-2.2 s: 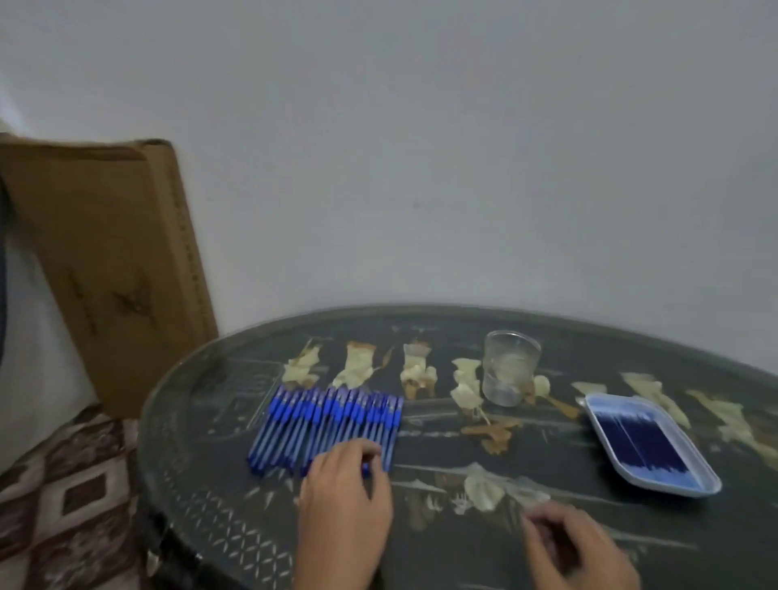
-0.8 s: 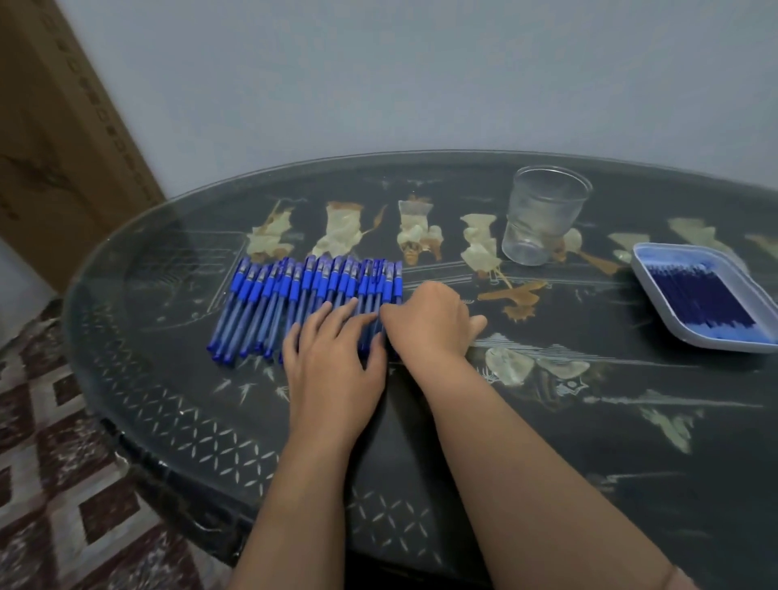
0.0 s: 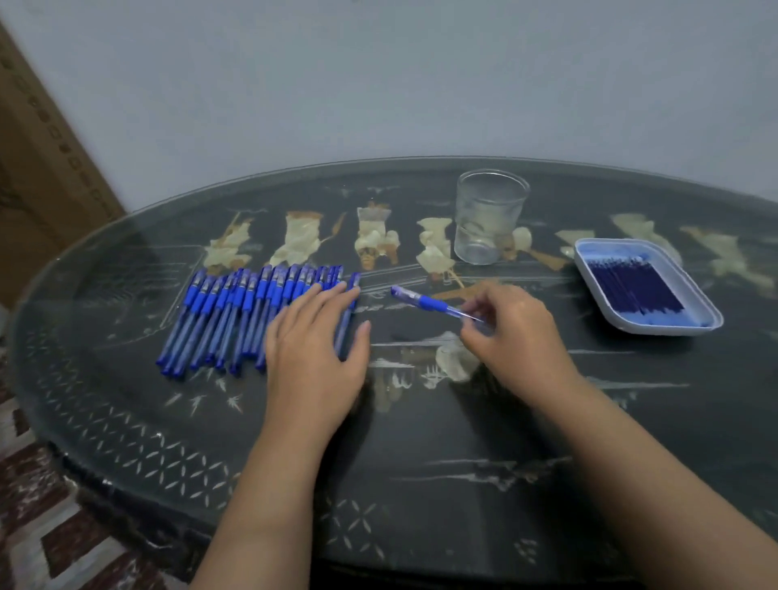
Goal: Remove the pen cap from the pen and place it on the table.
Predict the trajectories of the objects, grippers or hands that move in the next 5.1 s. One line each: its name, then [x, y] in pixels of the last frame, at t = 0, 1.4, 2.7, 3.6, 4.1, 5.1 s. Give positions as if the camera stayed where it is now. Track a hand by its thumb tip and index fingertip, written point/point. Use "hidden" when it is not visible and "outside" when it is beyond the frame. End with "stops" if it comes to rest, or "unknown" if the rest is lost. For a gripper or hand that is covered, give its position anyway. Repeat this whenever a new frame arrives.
blue gel pen: [447, 310] [511, 348] [539, 335] [534, 341] stops
clear pen cap with blue clip: [405, 294] [497, 347] [488, 341] stops
left hand: [364, 324]/[354, 292] [461, 342]/[475, 345] [460, 338]/[457, 309] [474, 333]/[472, 333] [493, 346]/[480, 312] [479, 345]/[473, 308]
right hand: [466, 326]/[464, 319] [497, 344]/[479, 333] [506, 335]/[499, 319] [503, 339]/[493, 326] stops

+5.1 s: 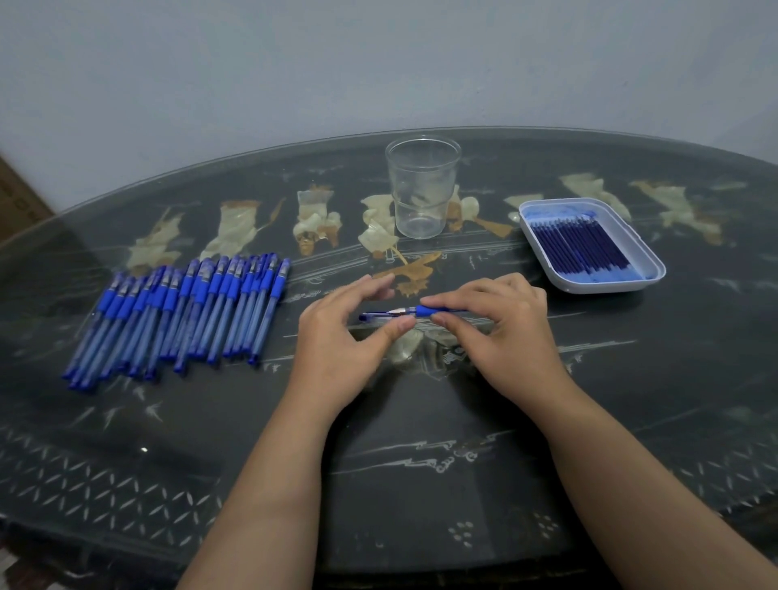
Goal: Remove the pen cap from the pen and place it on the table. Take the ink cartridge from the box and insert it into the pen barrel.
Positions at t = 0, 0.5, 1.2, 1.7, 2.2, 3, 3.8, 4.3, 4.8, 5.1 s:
blue gel pen: [447, 310] [447, 309] [433, 308] [433, 303] [440, 300] [426, 295] [429, 299] [392, 268] [372, 259] [373, 260]
silver pen tip cone: [400, 311] [401, 310] [370, 301] hidden hidden hidden hidden hidden hidden hidden
pale blue ink cartridge: hidden hidden hidden hidden hidden [454, 237] [492, 239] [553, 193] [513, 268] [522, 281]
left hand: [410, 322]/[401, 282] [392, 311]/[396, 298] [382, 297]/[382, 303] [373, 333]/[372, 304] [380, 329]/[371, 301] [437, 328]/[425, 293] [422, 330]/[430, 294] [397, 303]/[394, 263] [384, 294]/[370, 259] [384, 297]/[372, 261]
right hand: [431, 314]/[421, 298] [434, 313]/[424, 297] [451, 311]/[415, 292] [450, 307]/[421, 283] [444, 304]/[429, 287] [435, 269]/[444, 249] [494, 239]/[513, 216] [564, 167]/[573, 143] [500, 245]/[500, 233] [514, 247]/[494, 246]

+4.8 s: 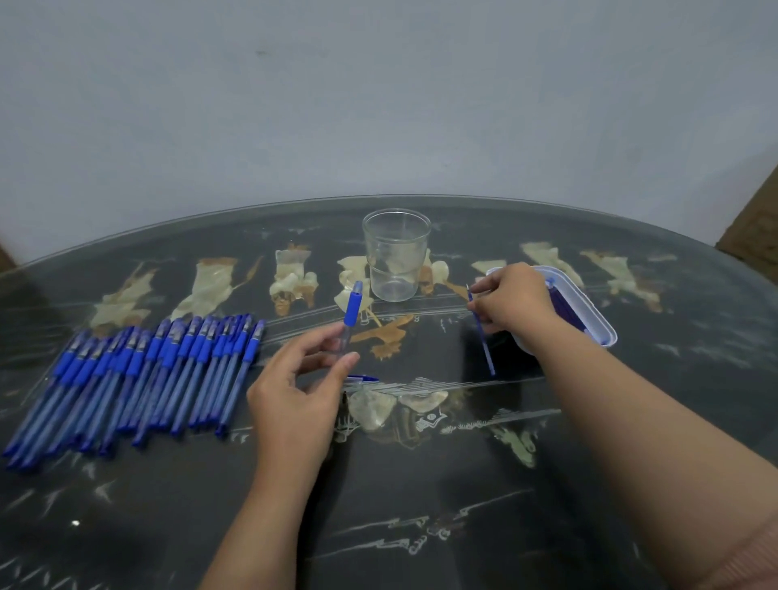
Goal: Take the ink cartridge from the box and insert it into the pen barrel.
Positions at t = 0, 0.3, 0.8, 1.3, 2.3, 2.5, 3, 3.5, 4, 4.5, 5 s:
blue gel pen: [348, 330] [349, 330] [348, 333] [348, 334] [353, 336] [352, 335] [353, 335] [355, 337] [351, 337] [353, 346] [355, 348]
pale blue ink cartridge: [481, 332] [490, 343] [489, 349] [490, 344] [492, 333] stops
dark blue ink cartridge: hidden hidden hidden hidden hidden hidden hidden [501, 273] [448, 280] [454, 275] [458, 279]
left hand: [359, 363]/[346, 330] [359, 365]/[348, 332] [358, 366]/[347, 332] [359, 366]/[348, 332] [363, 371]/[354, 338] [362, 370]/[353, 337] [363, 371]/[354, 337] [364, 369]/[356, 335] [346, 362]/[350, 329] stops
right hand: [469, 310]/[468, 300] [481, 311]/[463, 310] [491, 309]/[478, 303] [495, 312]/[484, 302] [548, 305]/[528, 302] [542, 320]/[528, 320] [543, 325]/[535, 330] [505, 296]/[493, 288] [431, 303]/[431, 289] [434, 289]/[441, 277] [437, 293]/[447, 280]

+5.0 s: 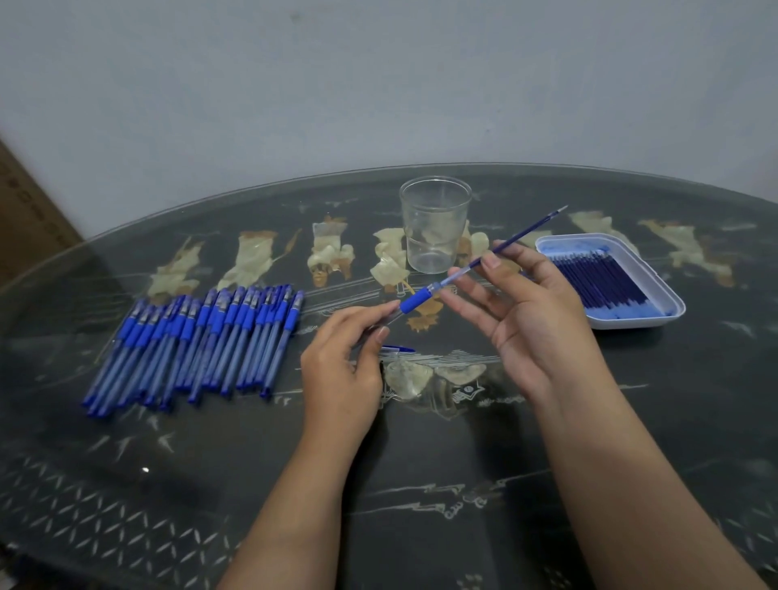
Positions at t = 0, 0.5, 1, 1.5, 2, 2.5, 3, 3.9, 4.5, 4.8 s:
blue gel pen: [391, 317] [395, 319] [397, 319] [352, 295] [361, 301] [401, 315] [400, 320] [398, 317] stops
silver pen tip cone: hidden hidden hidden hidden hidden [462, 261] [439, 284] [434, 283] [428, 278] [426, 278]
dark blue ink cartridge: [501, 247] [500, 249] [476, 251] hidden hidden hidden hidden hidden hidden hidden
left hand: [379, 336]/[394, 306] [381, 335]/[398, 304] [386, 336]/[402, 298] [347, 324]/[348, 286] [358, 326]/[362, 286] [383, 338]/[404, 302] [387, 340]/[407, 303] [385, 339]/[406, 302] [380, 336]/[399, 300] [377, 336]/[398, 300]
right hand: [478, 262]/[489, 249] [477, 263]/[488, 251] [450, 281]/[457, 271] [388, 352]/[385, 337] [398, 332]/[399, 332] [475, 264]/[475, 254] [445, 284]/[441, 280] [435, 279]/[434, 263] [432, 279]/[426, 267] [430, 277]/[423, 265]

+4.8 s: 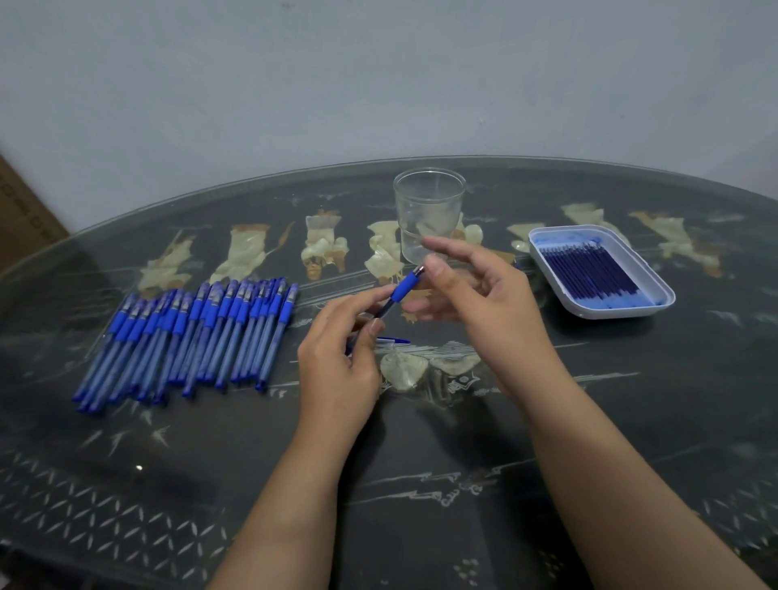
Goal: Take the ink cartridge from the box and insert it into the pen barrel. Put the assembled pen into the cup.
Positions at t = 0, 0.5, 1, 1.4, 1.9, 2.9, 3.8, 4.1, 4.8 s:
blue gel pen: [388, 307] [348, 292] [381, 301] [392, 307] [394, 307] [396, 299] [453, 192] [441, 211] [438, 209]
clear pen cap with blue clip: [390, 342] [384, 343] [464, 228] [431, 254] [420, 267] [424, 262] [471, 152] [463, 175] [462, 171]
silver pen tip cone: [421, 269] [363, 242] [411, 260] hidden hidden hidden hidden hidden hidden
left hand: [373, 328]/[393, 290] [340, 319]/[345, 278] [366, 326]/[385, 289] [375, 333]/[396, 295] [374, 337]/[398, 301] [378, 327]/[390, 293] [382, 343]/[377, 314] [381, 342]/[376, 314] [334, 332]/[329, 300]
right hand: [425, 268]/[418, 256] [377, 358]/[370, 299] [469, 239]/[480, 214] [430, 265]/[432, 230] [422, 279]/[437, 263] [421, 279]/[440, 247] [467, 164]/[478, 140] [455, 182]/[470, 163] [425, 272]/[424, 250]

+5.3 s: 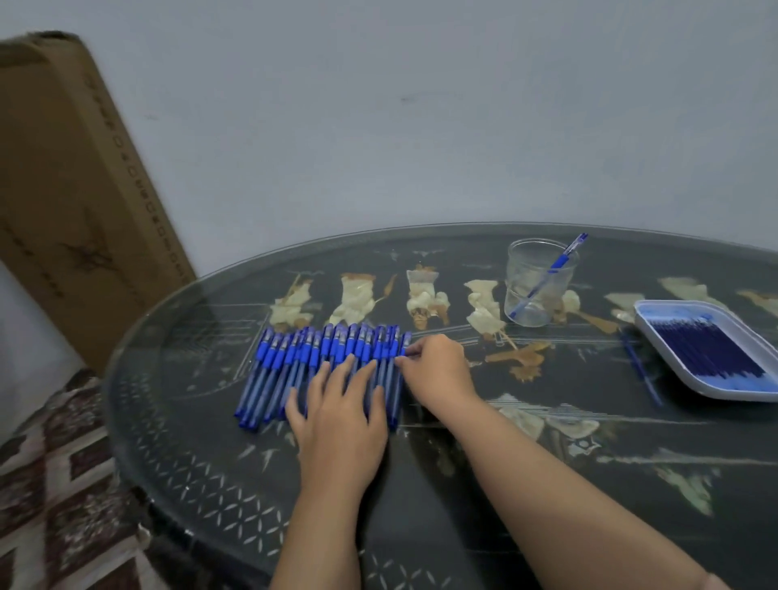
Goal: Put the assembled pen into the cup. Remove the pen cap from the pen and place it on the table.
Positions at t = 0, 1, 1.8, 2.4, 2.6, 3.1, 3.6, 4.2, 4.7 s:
blue gel pen: [399, 378] [531, 389] [643, 424] [641, 424] [652, 425] [658, 427] [660, 419] [661, 425] [661, 431]
clear pen cap with blue clip: hidden [468, 369] [539, 411] [542, 413] [546, 411] [543, 409] [508, 391] [514, 403] hidden
left hand: [376, 384]/[369, 355] [453, 396]/[457, 351] [537, 422]/[543, 404] [518, 418]/[539, 410] [533, 410]/[542, 412] [530, 405]/[538, 411] [501, 397]/[509, 388] [518, 410]/[519, 382] [546, 400]/[540, 416]
right hand: [397, 357]/[402, 360] [507, 393]/[481, 372] [567, 426]/[553, 403] [585, 422]/[559, 406] [582, 423]/[561, 406] [580, 420]/[562, 404] [583, 418]/[571, 404] stops

